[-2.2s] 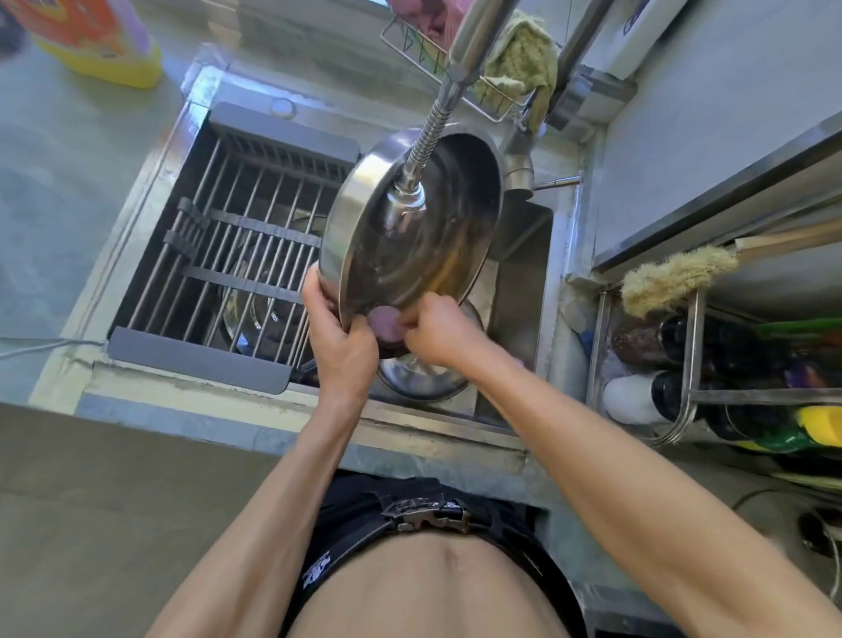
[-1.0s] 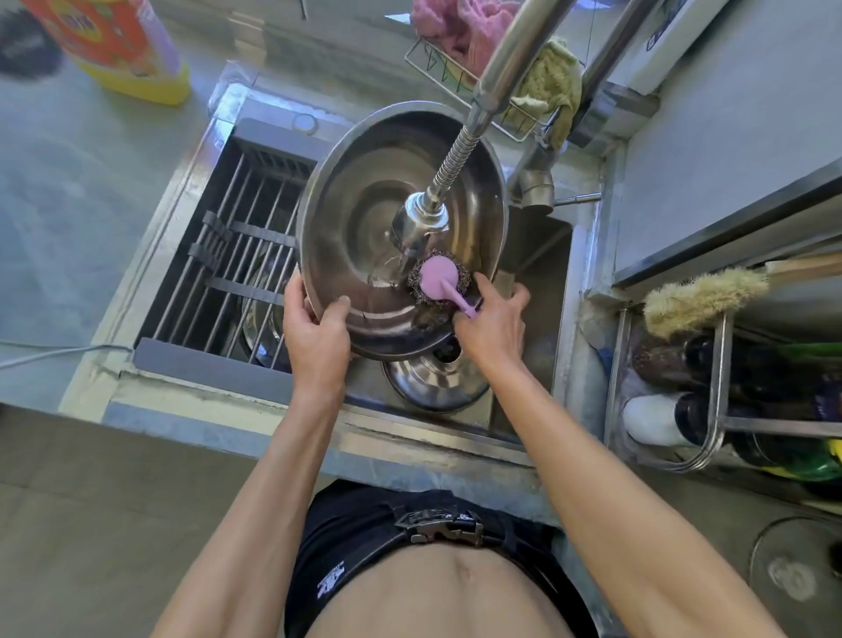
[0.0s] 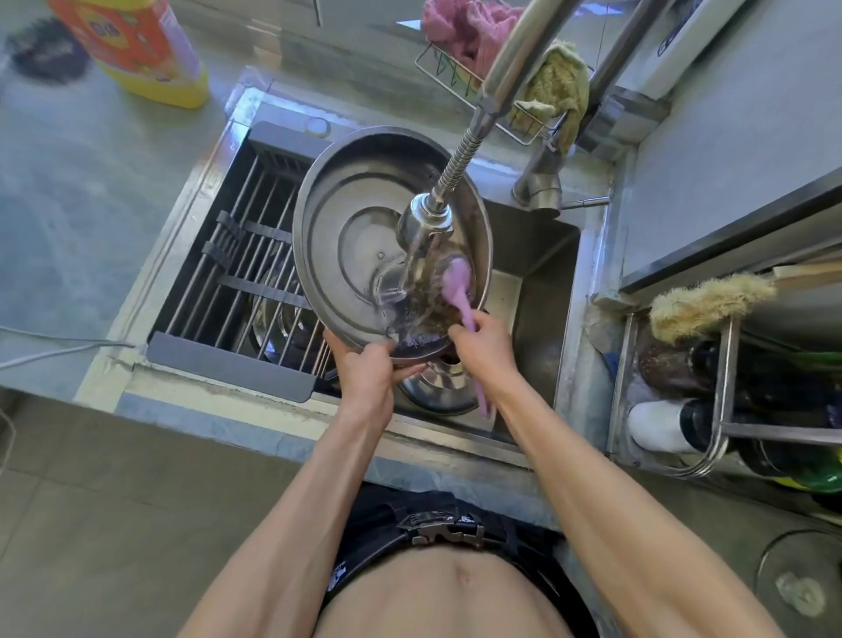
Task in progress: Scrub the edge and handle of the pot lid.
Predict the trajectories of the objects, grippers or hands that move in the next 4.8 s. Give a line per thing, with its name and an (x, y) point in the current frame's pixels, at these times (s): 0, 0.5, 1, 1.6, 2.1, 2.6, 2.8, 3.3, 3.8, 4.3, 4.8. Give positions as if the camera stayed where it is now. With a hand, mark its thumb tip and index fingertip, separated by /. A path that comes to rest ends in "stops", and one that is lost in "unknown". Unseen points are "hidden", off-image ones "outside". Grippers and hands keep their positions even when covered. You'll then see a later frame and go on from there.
stainless steel pot lid: (391, 246) (411, 247) (412, 245) (401, 234) (401, 226) (397, 246) (398, 250) (372, 231) (407, 252) (357, 204) (364, 221)
purple-handled steel wool scrubber: (457, 287) (463, 266) (448, 290) (398, 317) (420, 296) (441, 284) (457, 252) (459, 269) (483, 277) (434, 284) (440, 260)
left hand: (394, 350)/(356, 312) (365, 332)/(356, 289) (365, 314)/(357, 283) (357, 307)/(348, 279) (359, 303)/(349, 277) (343, 291)/(334, 280) (349, 292)/(341, 282) (298, 259)/(297, 244) (330, 253)/(327, 237) (393, 324)/(385, 321) (353, 337)/(332, 314)
right hand: (455, 331)/(445, 327) (487, 284)/(479, 274) (466, 296)/(463, 295) (414, 320)/(418, 329) (443, 305)/(439, 302) (461, 287)/(451, 291) (479, 272)/(476, 269) (472, 305)/(485, 296) (474, 322)/(487, 315) (410, 331)/(416, 320) (469, 282)/(450, 255)

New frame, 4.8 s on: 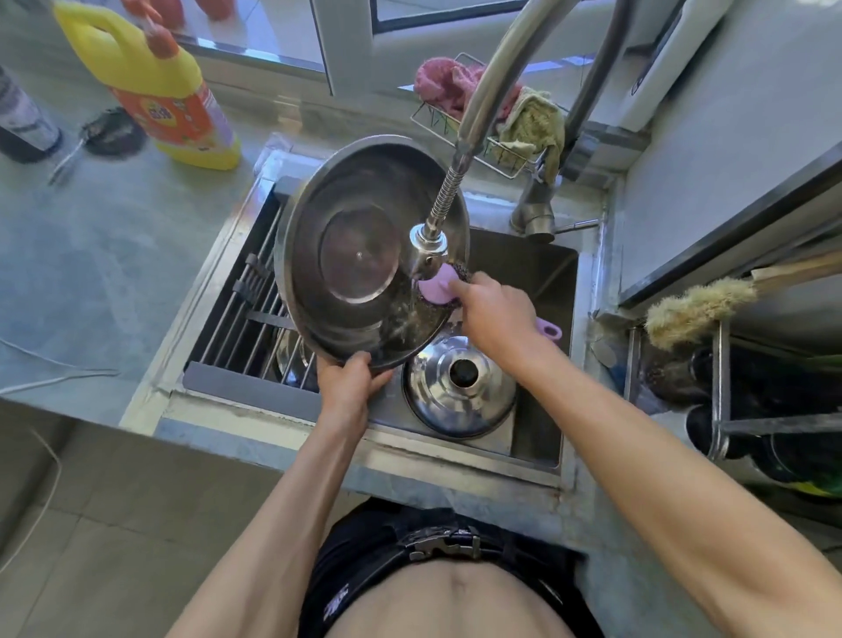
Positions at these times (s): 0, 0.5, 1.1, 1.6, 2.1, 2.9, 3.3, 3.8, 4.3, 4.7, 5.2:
stainless steel pot lid: (372, 254) (407, 257) (401, 249) (401, 280) (426, 259) (403, 271) (412, 276) (382, 253) (404, 262) (409, 257) (420, 265)
purple-handled steel wool scrubber: (442, 284) (367, 337) (449, 278) (450, 303) (395, 339) (467, 300) (479, 305) (441, 314) (457, 275) (392, 336) (447, 310)
left hand: (365, 359)/(346, 339) (342, 321)/(347, 312) (344, 332)/(348, 308) (343, 359)/(343, 321) (375, 346)/(373, 317) (323, 334)/(336, 321) (355, 290)/(332, 289) (365, 345)/(325, 302) (353, 340)/(349, 290) (366, 337)/(351, 293) (367, 323)/(371, 279)
right hand: (470, 302)/(451, 279) (394, 351)/(374, 341) (471, 294)/(465, 292) (472, 314)/(466, 311) (427, 359)/(407, 342) (476, 336)/(492, 306) (470, 345)/(470, 333) (429, 335)/(436, 356) (483, 288)/(477, 280) (420, 350)/(411, 361) (467, 325)/(464, 320)

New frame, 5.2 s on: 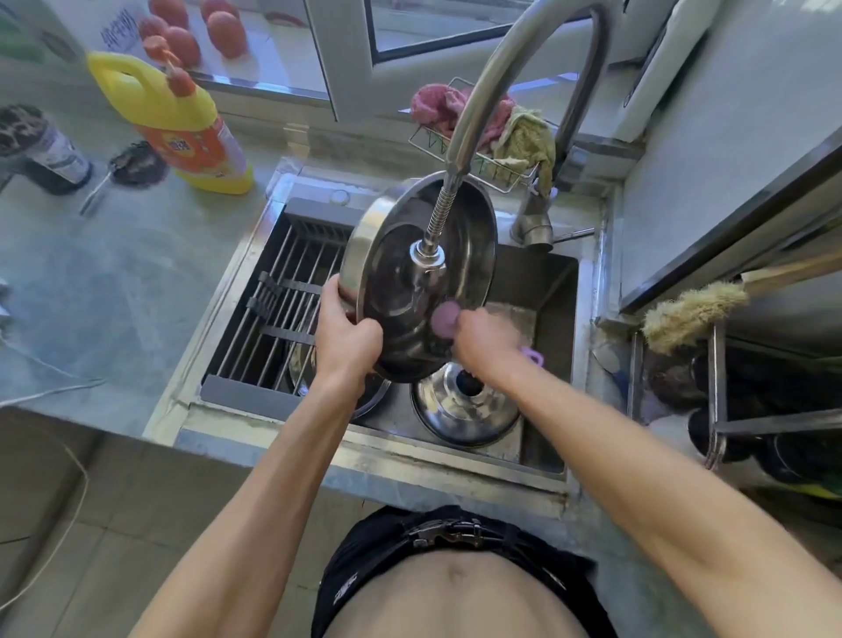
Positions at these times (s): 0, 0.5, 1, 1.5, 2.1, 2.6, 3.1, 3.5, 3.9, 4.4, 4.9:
stainless steel pot lid: (418, 278) (422, 305) (400, 278) (409, 295) (388, 283) (409, 308) (411, 314) (408, 303) (418, 315) (407, 286) (413, 309)
purple-handled steel wool scrubber: (449, 320) (474, 295) (443, 325) (479, 295) (458, 326) (457, 283) (440, 353) (461, 311) (464, 327) (415, 352) (466, 311)
left hand: (369, 334)/(372, 292) (372, 358)/(373, 327) (345, 336)/(341, 294) (331, 279)/(335, 279) (386, 363)/(353, 337) (346, 350)/(353, 309) (350, 344)/(352, 316) (354, 335)/(358, 305) (351, 347)/(360, 312) (362, 335)/(358, 296) (339, 339)/(350, 314)
right hand: (468, 334)/(466, 330) (491, 316)/(488, 304) (457, 349)/(455, 342) (483, 338)/(484, 328) (438, 358)/(448, 370) (484, 297)/(468, 272) (463, 358)/(455, 358) (487, 322)/(481, 318) (486, 331)/(478, 326) (432, 354)/(427, 354) (493, 337)/(511, 303)

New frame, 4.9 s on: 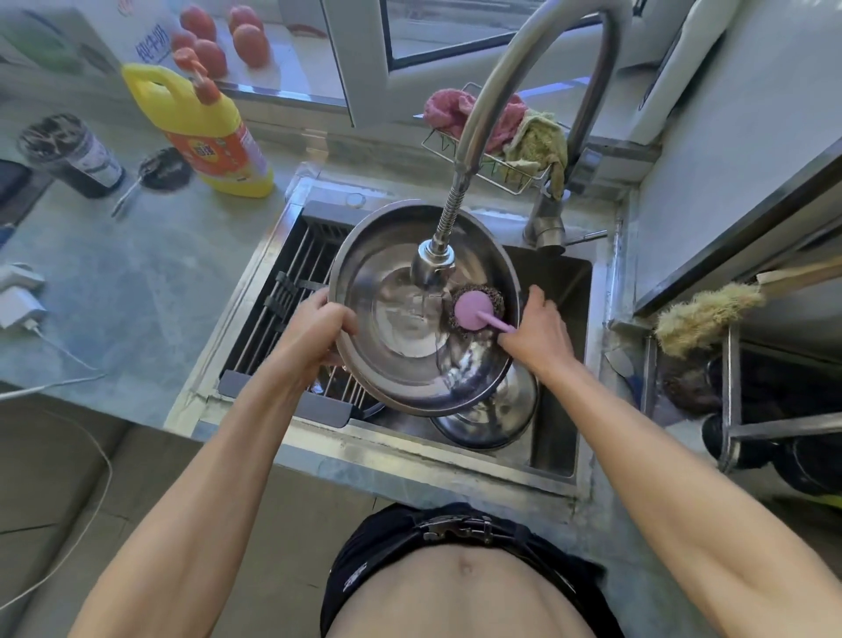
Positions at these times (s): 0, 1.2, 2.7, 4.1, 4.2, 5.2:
stainless steel pot lid: (424, 308) (406, 291) (434, 324) (450, 327) (460, 335) (468, 331)
purple-handled steel wool scrubber: (476, 312) (454, 300) (482, 287) (473, 381) (444, 391) (478, 287)
left hand: (350, 335)/(361, 311) (360, 357)/(354, 313) (361, 322)/(375, 292) (384, 326)/(389, 333) (388, 328)/(396, 335) (394, 331)/(399, 336)
right hand: (503, 338)/(522, 304) (483, 311)/(478, 313) (502, 300)/(500, 292) (501, 385)/(497, 382) (486, 399)/(482, 405) (503, 303)/(501, 297)

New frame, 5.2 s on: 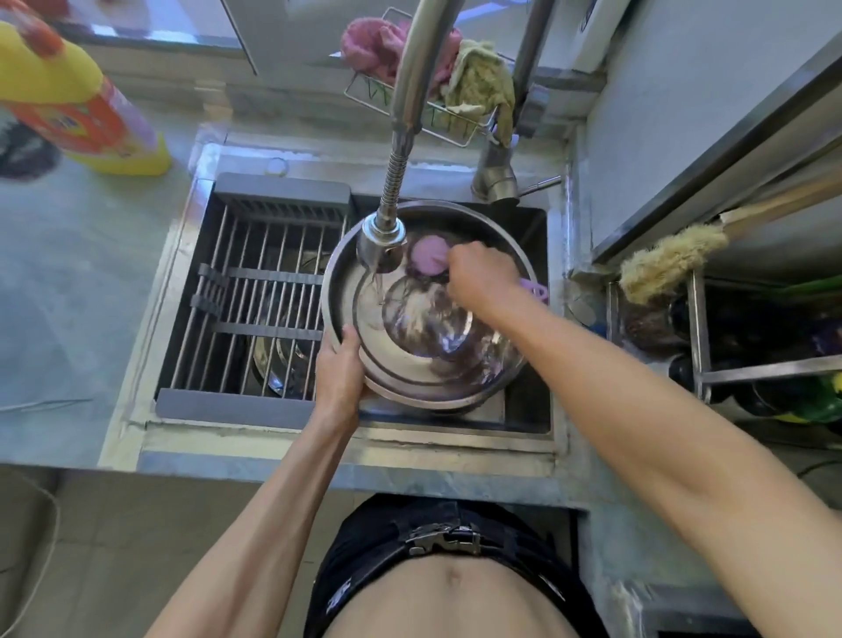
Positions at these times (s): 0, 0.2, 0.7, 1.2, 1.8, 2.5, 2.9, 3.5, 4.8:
stainless steel pot lid: (429, 305) (418, 293) (428, 304) (454, 311) (461, 322) (456, 306) (439, 296) (408, 313) (428, 323)
purple-handled steel wool scrubber: (433, 255) (462, 320) (449, 264) (395, 298) (404, 355) (440, 354) (471, 316) (467, 285) (495, 292)
left hand: (349, 320)/(355, 321) (342, 311)/(348, 310) (346, 321)/(350, 319) (370, 325)/(378, 329) (376, 331)/(389, 343) (384, 337)/(387, 326) (370, 333)/(370, 326) (342, 312)/(344, 302) (365, 304)/(360, 313)
right hand: (463, 270)/(458, 262) (486, 325)/(483, 316) (476, 279)/(475, 268) (430, 316)/(423, 314) (438, 363)/(434, 363) (477, 365)/(468, 357) (499, 324)/(495, 316) (496, 285)/(493, 295) (499, 300)/(509, 301)

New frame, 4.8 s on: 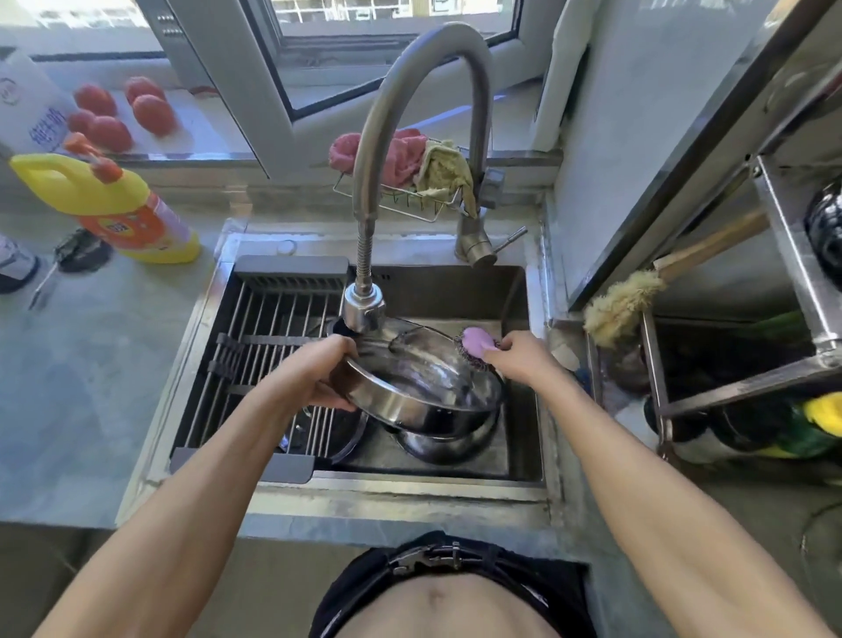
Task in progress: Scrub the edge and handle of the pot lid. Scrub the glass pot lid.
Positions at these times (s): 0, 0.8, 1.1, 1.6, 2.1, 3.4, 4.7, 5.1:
stainless steel pot lid: (414, 375) (413, 391) (420, 380) (438, 372) (432, 346) (437, 403) (431, 409) (431, 409)
purple-handled steel wool scrubber: (479, 343) (479, 357) (496, 337) (530, 302) (514, 316) (450, 366) (448, 369) (401, 343)
gooseneck faucet: (367, 191) (367, 191) (367, 191) (367, 191) (367, 191) (367, 191) (538, 213) (569, 222)
left hand: (354, 359)/(351, 368) (348, 357)/(346, 395) (350, 344)/(354, 388) (438, 387)/(431, 384) (365, 338)/(384, 354) (353, 410)/(360, 416) (409, 363)/(441, 334) (338, 337)/(353, 334)
right hand: (482, 350)/(494, 351) (486, 359)/(501, 377) (511, 368)/(516, 363) (528, 343)/(532, 332) (505, 343)/(510, 358) (432, 402)/(461, 375) (452, 390)/(452, 406) (407, 365)/(411, 382)

